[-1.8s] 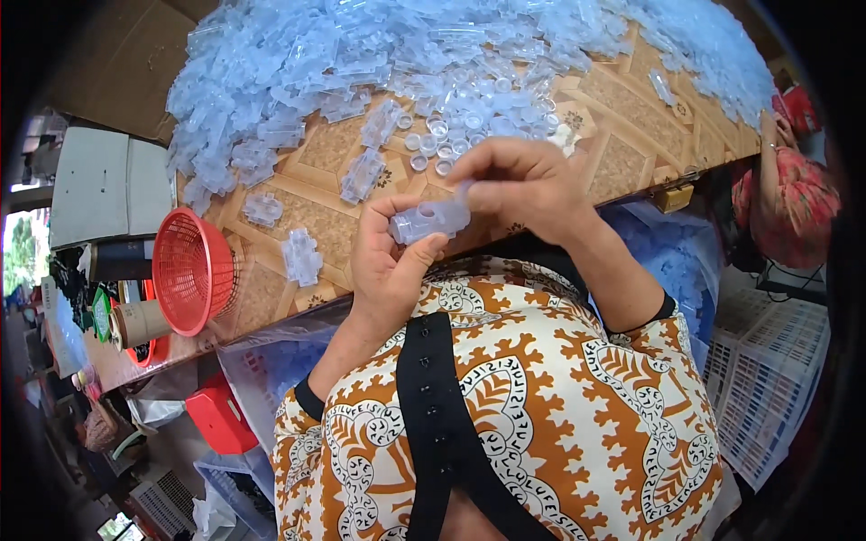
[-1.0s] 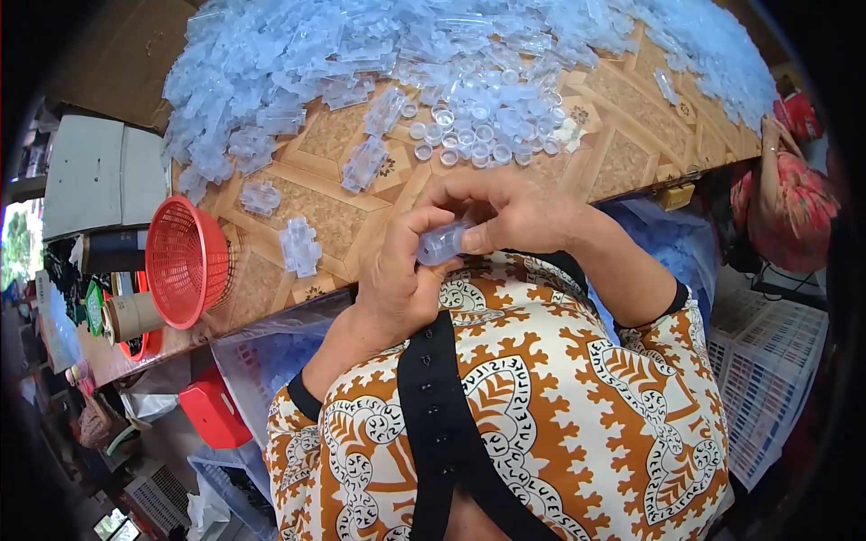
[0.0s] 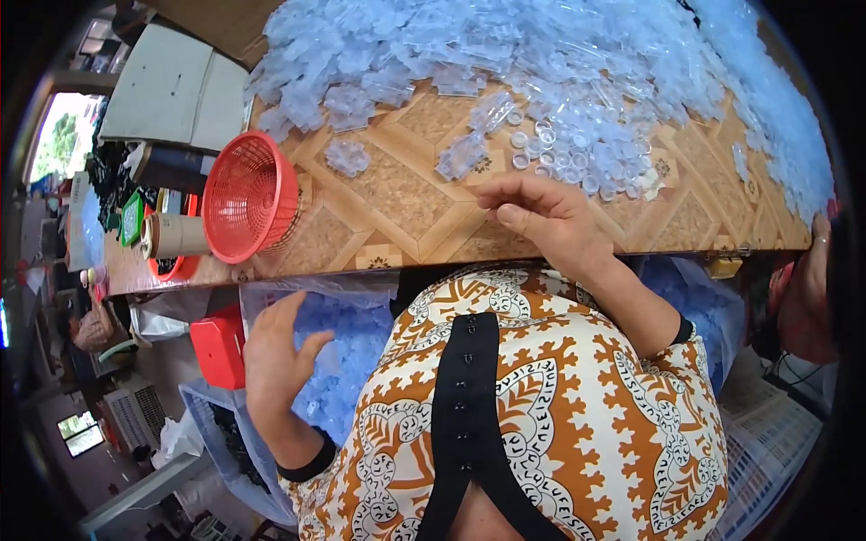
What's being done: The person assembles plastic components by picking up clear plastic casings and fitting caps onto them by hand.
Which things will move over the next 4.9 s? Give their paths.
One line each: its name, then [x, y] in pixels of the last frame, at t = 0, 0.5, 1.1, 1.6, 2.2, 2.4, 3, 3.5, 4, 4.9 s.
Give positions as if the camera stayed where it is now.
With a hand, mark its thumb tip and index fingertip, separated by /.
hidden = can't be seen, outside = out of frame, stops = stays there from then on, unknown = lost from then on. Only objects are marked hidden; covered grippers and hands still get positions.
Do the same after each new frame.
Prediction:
clear plastic casing half: [348, 157] [367, 169] [459, 170] [501, 205] [451, 163] [444, 162] [430, 161] [401, 160] [414, 160] [476, 177]
clear plastic casing half: [461, 156] [461, 156] [461, 156] [461, 156] [461, 156] [461, 156] [461, 156] [461, 156] [449, 167] [488, 179]
clear plastic casing half: [492, 112] [492, 112] [492, 112] [492, 112] [492, 112] [492, 112] [484, 123] [427, 121] stops
left hand: [327, 332]/[304, 292] [372, 186]/[359, 148] [442, 193]/[423, 159] [509, 240]/[491, 202] [471, 199]/[439, 154] [462, 191]/[429, 143] [452, 190]/[415, 147] [426, 176]/[385, 146] [431, 183]/[395, 146] [485, 220]/[462, 145]
right hand: [500, 214]/[480, 193] [501, 225]/[483, 207] [481, 175]/[465, 154] [506, 181]/[499, 167] [505, 124]/[495, 97] [498, 139]/[488, 109] [498, 125]/[487, 104] [486, 146]/[471, 124] [464, 173]/[474, 155] [496, 225]/[485, 141]

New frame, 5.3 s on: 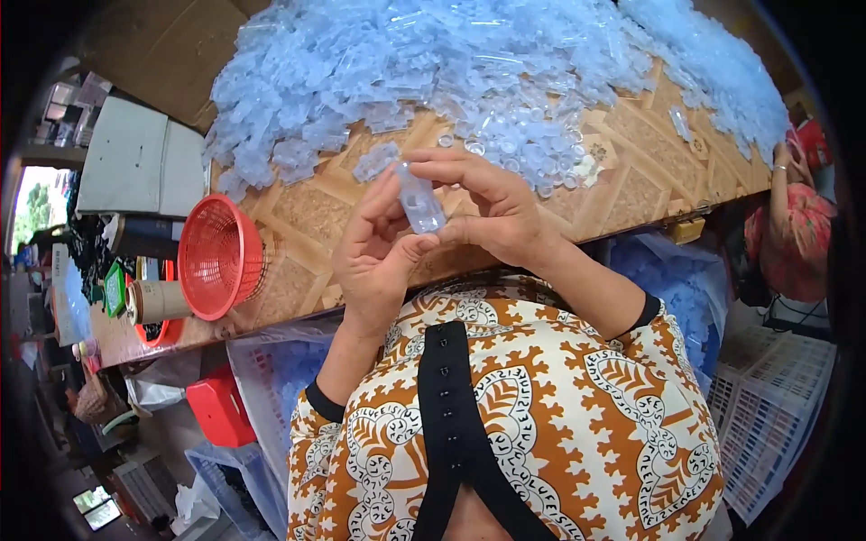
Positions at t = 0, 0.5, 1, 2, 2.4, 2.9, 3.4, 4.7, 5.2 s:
clear plastic casing half: [414, 200] [397, 177] [431, 131] [419, 123] [411, 127] [416, 130] [416, 131] [434, 89] [435, 95]
clear plastic casing half: [425, 203] [405, 150] hidden hidden hidden hidden hidden hidden hidden
clear plastic casing half: hidden hidden hidden [438, 98] [425, 102] [425, 115] [443, 96] hidden hidden
left hand: [430, 238]/[395, 175] [420, 201]/[380, 157] [450, 148]/[417, 107] [437, 140]/[400, 99] [431, 148]/[392, 103] [431, 154]/[396, 108] [437, 158]/[401, 114] [454, 115]/[418, 64] [448, 122]/[421, 73]
right hand: [437, 237]/[417, 172] [477, 121]/[470, 95] [481, 138]/[467, 110] [453, 97]/[448, 80] [446, 116]/[438, 85] [440, 140]/[416, 81] [491, 66]/[480, 35] [467, 69]/[447, 66] [453, 94]/[433, 66]

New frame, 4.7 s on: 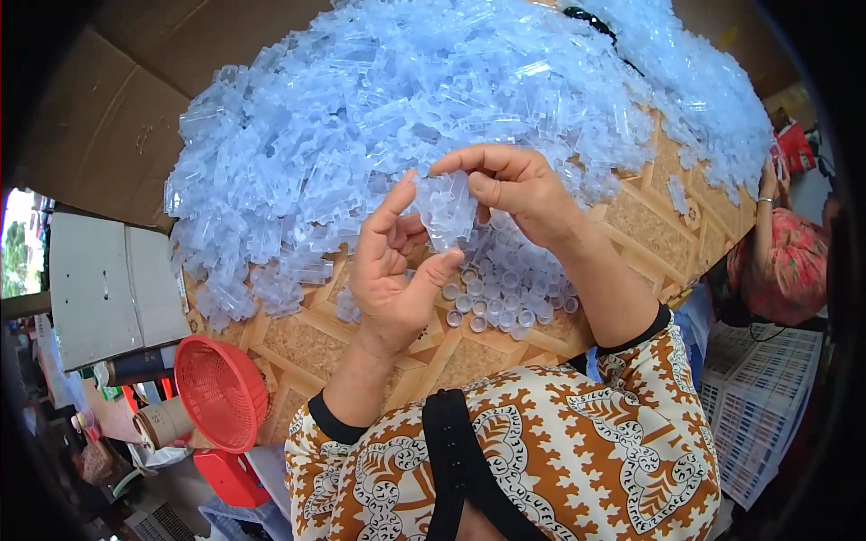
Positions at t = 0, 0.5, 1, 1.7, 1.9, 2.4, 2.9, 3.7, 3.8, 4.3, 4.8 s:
clear plastic casing half: [430, 220] [429, 218] [417, 220] [452, 166] [447, 163] [451, 172] [450, 172] [445, 170] [445, 170] [445, 171] [420, 219]
clear plastic casing half: [449, 206] [441, 214] [431, 198] hidden hidden hidden hidden hidden hidden hidden hidden
left hand: [456, 254]/[407, 183] [446, 251]/[410, 189] [443, 244]/[388, 187] [472, 192]/[431, 141] [467, 191]/[424, 137] [467, 200]/[430, 146] [470, 202]/[433, 149] [462, 201]/[425, 146] unknown
right hand: [467, 186]/[440, 170] [457, 243]/[424, 177] [501, 133]/[507, 106] [502, 127]/[498, 109] [503, 126]/[498, 116] [508, 78]/[506, 58] [494, 83]/[500, 59] [506, 45]/[498, 24] [492, 33]/[475, 8] [498, 64]/[497, 37] [468, 47]/[467, 31]

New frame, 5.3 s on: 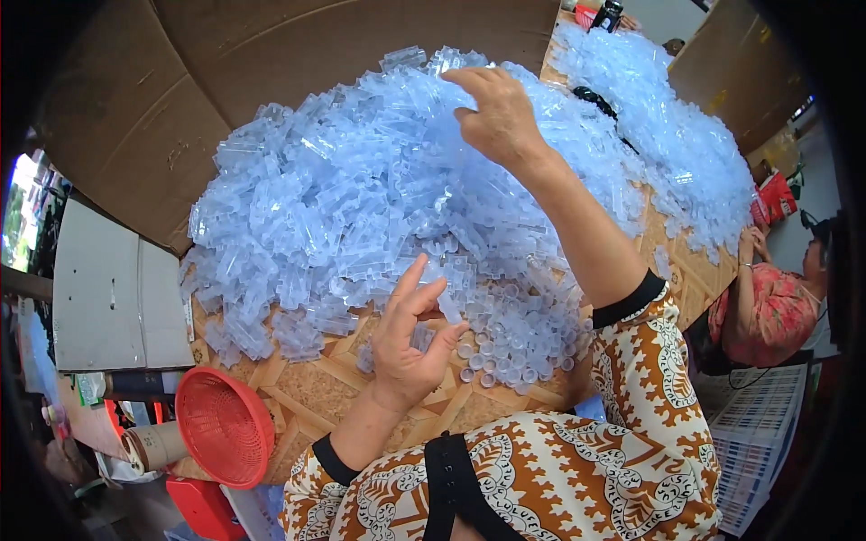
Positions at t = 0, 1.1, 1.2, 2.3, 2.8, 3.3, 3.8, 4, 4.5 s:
clear plastic casing half: [445, 298] [436, 295] [440, 295] [412, 285] [443, 305] [447, 302] stops
clear plastic casing half: hidden hidden hidden [412, 236] [452, 287] [467, 292] [458, 298] stops
left hand: [460, 325]/[441, 283] [454, 319]/[432, 277] [458, 319]/[438, 278] [434, 306]/[384, 256] [454, 332]/[420, 261] [453, 331]/[428, 264] [457, 336]/[428, 264] [457, 336]/[432, 269] [462, 341]/[434, 277]
right hand: [470, 107]/[449, 77] [474, 141]/[469, 118] [472, 131]/[467, 100] [437, 225]/[439, 215] [476, 284]/[457, 252] [481, 340]/[458, 260] [472, 345]/[457, 258] stops

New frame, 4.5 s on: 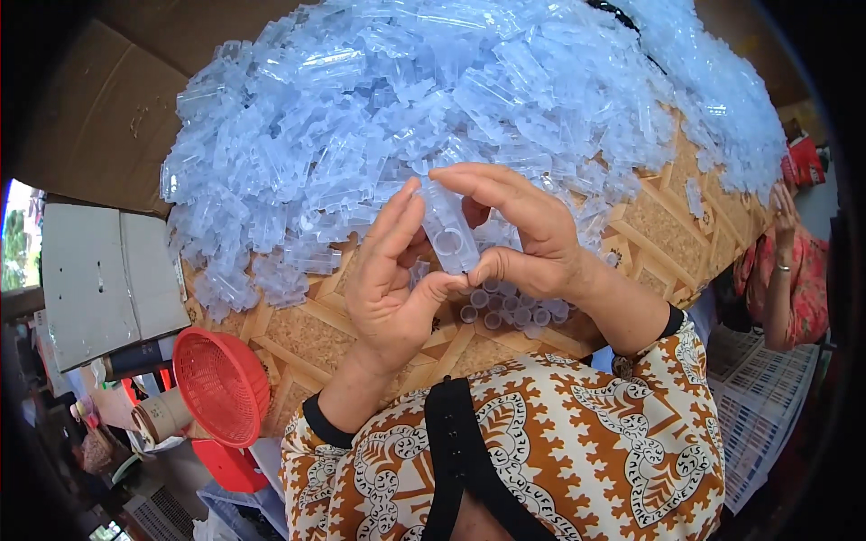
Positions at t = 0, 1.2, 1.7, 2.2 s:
clear plastic casing half: [445, 230] [446, 235] [450, 243] [451, 251]
clear plastic casing half: [452, 229] [453, 232] [455, 241] [455, 250]
left hand: [459, 276]/[420, 199] [459, 279]/[424, 203] [458, 280]/[430, 209] [467, 292]/[430, 217]
right hand: [471, 277]/[446, 182] [471, 281]/[448, 185] [469, 296]/[444, 201] [481, 307]/[443, 210]

